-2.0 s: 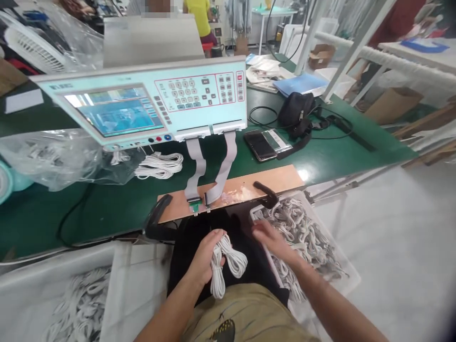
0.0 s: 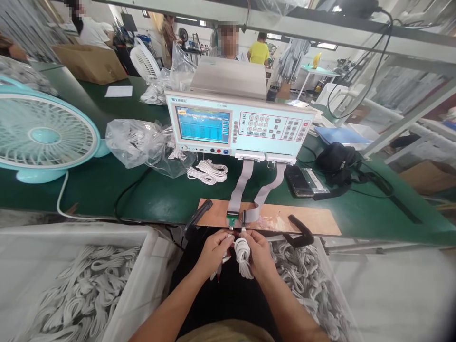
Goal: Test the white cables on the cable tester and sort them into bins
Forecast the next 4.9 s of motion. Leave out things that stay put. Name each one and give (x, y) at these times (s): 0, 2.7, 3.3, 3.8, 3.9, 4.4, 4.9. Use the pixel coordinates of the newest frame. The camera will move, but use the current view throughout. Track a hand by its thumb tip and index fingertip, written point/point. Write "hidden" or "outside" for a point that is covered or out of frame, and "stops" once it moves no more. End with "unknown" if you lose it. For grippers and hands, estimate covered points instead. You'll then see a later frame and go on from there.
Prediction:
coiled white cable: (243, 256) (311, 259) hidden hidden hidden hidden hidden
coiled white cable: (216, 271) (251, 292) (236, 268) (243, 254) stops
left hand: (234, 237)/(232, 249) (254, 249)/(254, 258) (239, 255)/(241, 249) (237, 245)/(240, 244) (236, 246)/(238, 242) (235, 240)/(236, 246) (233, 233)/(234, 244)
right hand: (244, 232)/(242, 238) (295, 263)/(293, 262) (243, 267)/(240, 267) (246, 238)/(244, 244) (244, 237)/(242, 242) (243, 232)/(242, 239) (243, 233)/(243, 240)

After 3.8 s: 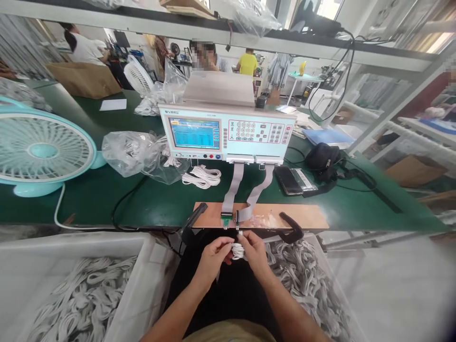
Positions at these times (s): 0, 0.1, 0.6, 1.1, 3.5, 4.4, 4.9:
coiled white cable: (237, 251) (234, 250) (237, 252) (234, 251) hidden (273, 277) hidden
coiled white cable: hidden hidden hidden hidden outside (240, 299) (250, 293)
coiled white cable: hidden hidden hidden hidden hidden (232, 308) (230, 299)
left hand: (231, 243)/(235, 242) (231, 243)/(232, 241) (229, 238)/(230, 244) (227, 231)/(228, 242) outside (248, 255)/(246, 262) (243, 250)/(240, 260)

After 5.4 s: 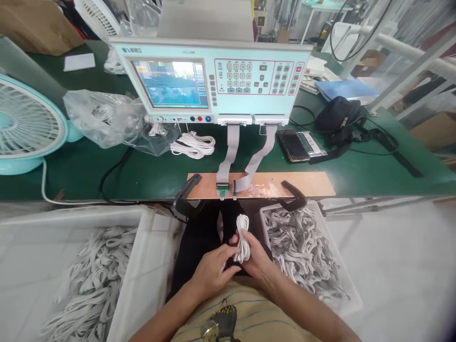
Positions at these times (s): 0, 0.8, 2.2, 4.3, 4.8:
coiled white cable: (242, 238) (231, 255) (230, 222) (321, 232) hidden
coiled white cable: (219, 268) (201, 281) (208, 242) (238, 254) (240, 244)
left hand: (236, 267)/(240, 255) (230, 242)/(232, 241) (223, 202)/(224, 214) (242, 216)/(244, 223) (236, 227)/(236, 223)
right hand: (243, 230)/(237, 239) (234, 243)/(227, 244) (232, 202)/(233, 209) (317, 219)/(315, 219) (240, 236)/(237, 233)

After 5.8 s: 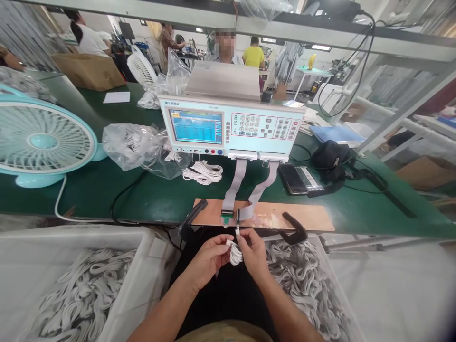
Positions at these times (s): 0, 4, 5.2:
coiled white cable: hidden outside (253, 296)
coiled white cable: hidden outside (246, 298)
left hand: (229, 246)/(232, 238) (83, 279)/(89, 280) (254, 254)/(248, 268)

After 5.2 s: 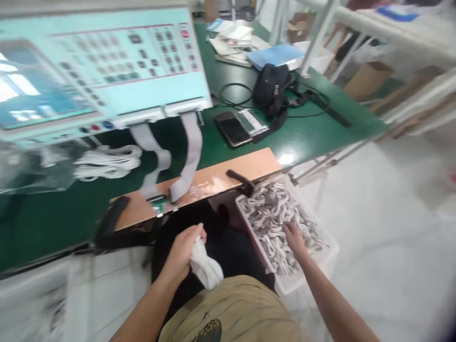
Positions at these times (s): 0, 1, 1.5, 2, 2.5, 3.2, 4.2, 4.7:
coiled white cable: (209, 265) (179, 287) (172, 296) (176, 295) (173, 300) (175, 268) (174, 235) (172, 236)
coiled white cable: (200, 271) hidden hidden hidden hidden (147, 304) (147, 279) (146, 271)
left hand: (202, 226)/(201, 241) (166, 255)/(167, 260) (161, 265)/(171, 273) (175, 273)/(170, 278) (175, 276)/(171, 280) (168, 252)/(170, 263) (157, 241)/(168, 229) (154, 225)/(162, 238)

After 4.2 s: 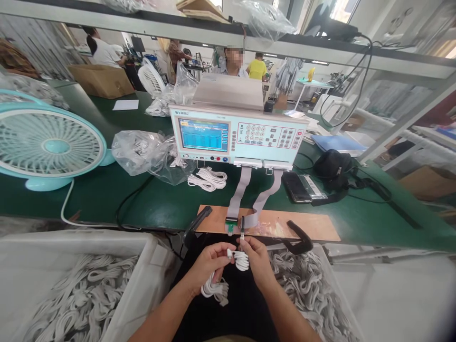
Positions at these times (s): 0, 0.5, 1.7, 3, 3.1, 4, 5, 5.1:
coiled white cable: (214, 289) (215, 280) (224, 276) (255, 302) (258, 304) (243, 277) (235, 293) (238, 285)
left hand: (231, 258)/(235, 250) (232, 242)/(230, 256) (232, 233)/(231, 246) unknown

